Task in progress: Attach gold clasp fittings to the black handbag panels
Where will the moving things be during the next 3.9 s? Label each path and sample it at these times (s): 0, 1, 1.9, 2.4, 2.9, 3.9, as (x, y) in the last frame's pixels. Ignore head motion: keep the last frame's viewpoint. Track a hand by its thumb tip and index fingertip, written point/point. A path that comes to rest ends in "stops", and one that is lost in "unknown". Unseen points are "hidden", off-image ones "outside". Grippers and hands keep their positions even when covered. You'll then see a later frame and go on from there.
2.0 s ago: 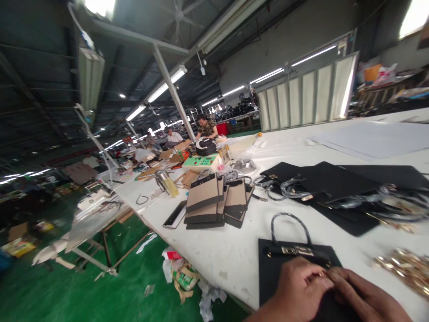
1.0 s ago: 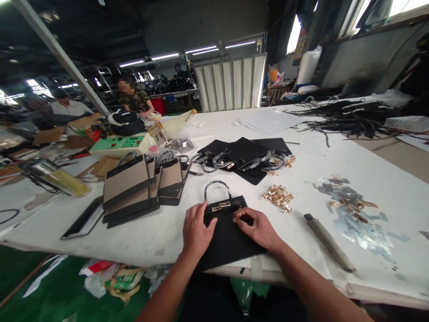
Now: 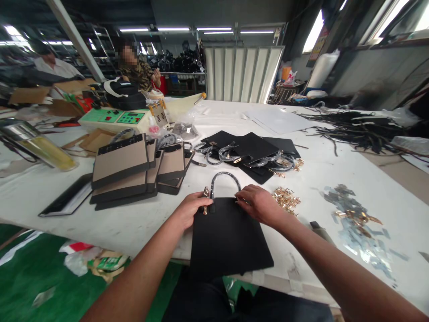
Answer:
black handbag panel with handle and tan backing: (229, 234) (236, 239) stops
gold clasp fitting: (238, 200) (231, 209) (230, 211) (231, 211) (231, 211) (228, 212)
left hand: (213, 202)/(213, 200) (213, 206)/(218, 199) (214, 206)/(219, 198) stops
right hand: (239, 201)/(236, 200) (233, 211)/(226, 207) (232, 215)/(228, 213) (233, 212)/(230, 212) (232, 214)/(229, 213) (231, 213)/(228, 216)

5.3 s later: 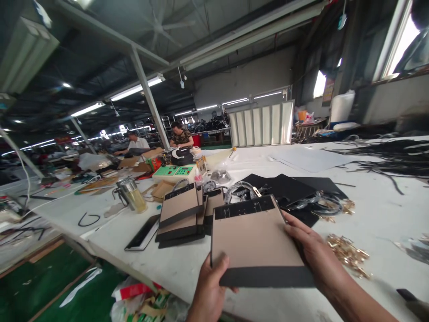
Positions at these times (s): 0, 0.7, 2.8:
black handbag panel with handle and tan backing: (256, 243) hidden (193, 192)
right hand: (285, 223)/(277, 211) (290, 238)/(286, 243) (375, 267)/(364, 256)

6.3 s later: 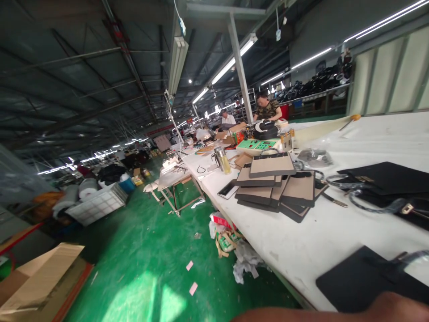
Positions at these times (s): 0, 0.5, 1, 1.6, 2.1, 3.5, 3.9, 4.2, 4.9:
black handbag panel with handle and tan backing: (372, 291) (372, 291) (372, 291) outside outside outside outside stops

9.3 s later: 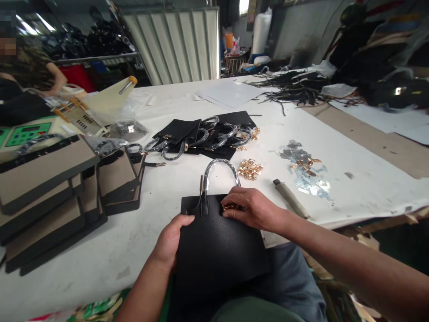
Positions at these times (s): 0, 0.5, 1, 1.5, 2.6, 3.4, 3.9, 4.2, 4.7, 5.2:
black handbag panel with handle and tan backing: (220, 250) (268, 278) (294, 280) (291, 282) (286, 284) (287, 287) (278, 281) (289, 283) (274, 282) (232, 253)
gold clasp fitting: (225, 209) (283, 223) (305, 222) (302, 228) (289, 229) (287, 230) (277, 226) (284, 228) (286, 231) hidden
left hand: (194, 219)/(206, 212) (230, 226)/(235, 213) (255, 229)/(254, 209) (256, 232)/(255, 213) (260, 232)/(259, 214) (257, 233)/(257, 221) (256, 231)/(256, 221) (266, 238)/(265, 226) (247, 242)/(245, 222) outside/(302, 301)
right hand: (226, 214)/(222, 209) (288, 232)/(282, 226) (311, 232)/(301, 227) (310, 241)/(297, 234) (298, 238)/(284, 236) (297, 239)/(282, 236) (283, 234)/(272, 231) (290, 235)/(282, 231) (294, 243)/(285, 221) (308, 247)/(260, 235)

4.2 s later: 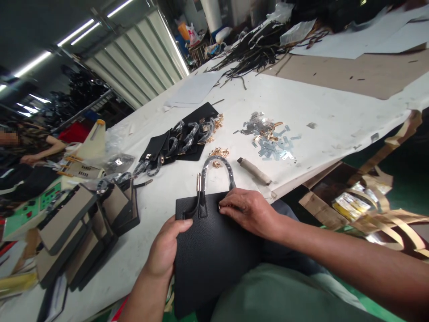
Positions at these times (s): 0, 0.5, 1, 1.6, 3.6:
black handbag panel with handle and tan backing: (217, 250) (188, 253) (135, 245) (183, 230) (176, 213)
gold clasp fitting: (220, 207) (200, 212) hidden hidden (166, 192)
left hand: (194, 222)/(201, 211) (166, 232)/(174, 215) (158, 286)/(179, 262) (191, 263)/(203, 235) (152, 211)/(159, 206)
right hand: (223, 211)/(219, 210) (207, 220)/(200, 205) (168, 227)/(164, 225) (196, 218)/(207, 225) (263, 142)/(265, 141)

